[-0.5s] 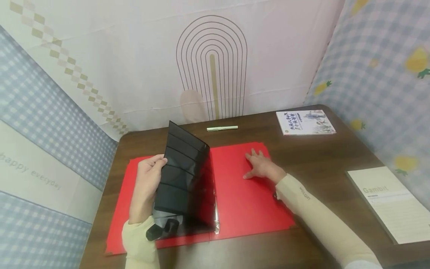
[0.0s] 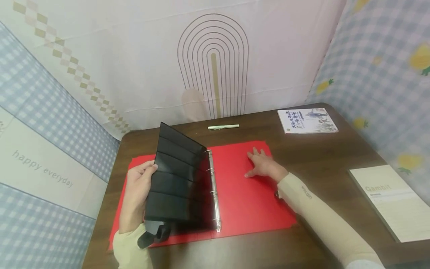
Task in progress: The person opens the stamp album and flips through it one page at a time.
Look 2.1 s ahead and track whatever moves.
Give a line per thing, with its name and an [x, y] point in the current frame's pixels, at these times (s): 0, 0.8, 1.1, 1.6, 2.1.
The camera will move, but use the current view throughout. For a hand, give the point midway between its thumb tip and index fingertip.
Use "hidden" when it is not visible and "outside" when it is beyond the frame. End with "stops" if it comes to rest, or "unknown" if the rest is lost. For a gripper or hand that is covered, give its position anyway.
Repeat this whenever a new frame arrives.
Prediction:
black stamp album page: [176, 179] [175, 187] [175, 189] [177, 193] [179, 193]
left hand: [163, 165] [150, 179] [150, 180] [152, 189] [151, 191]

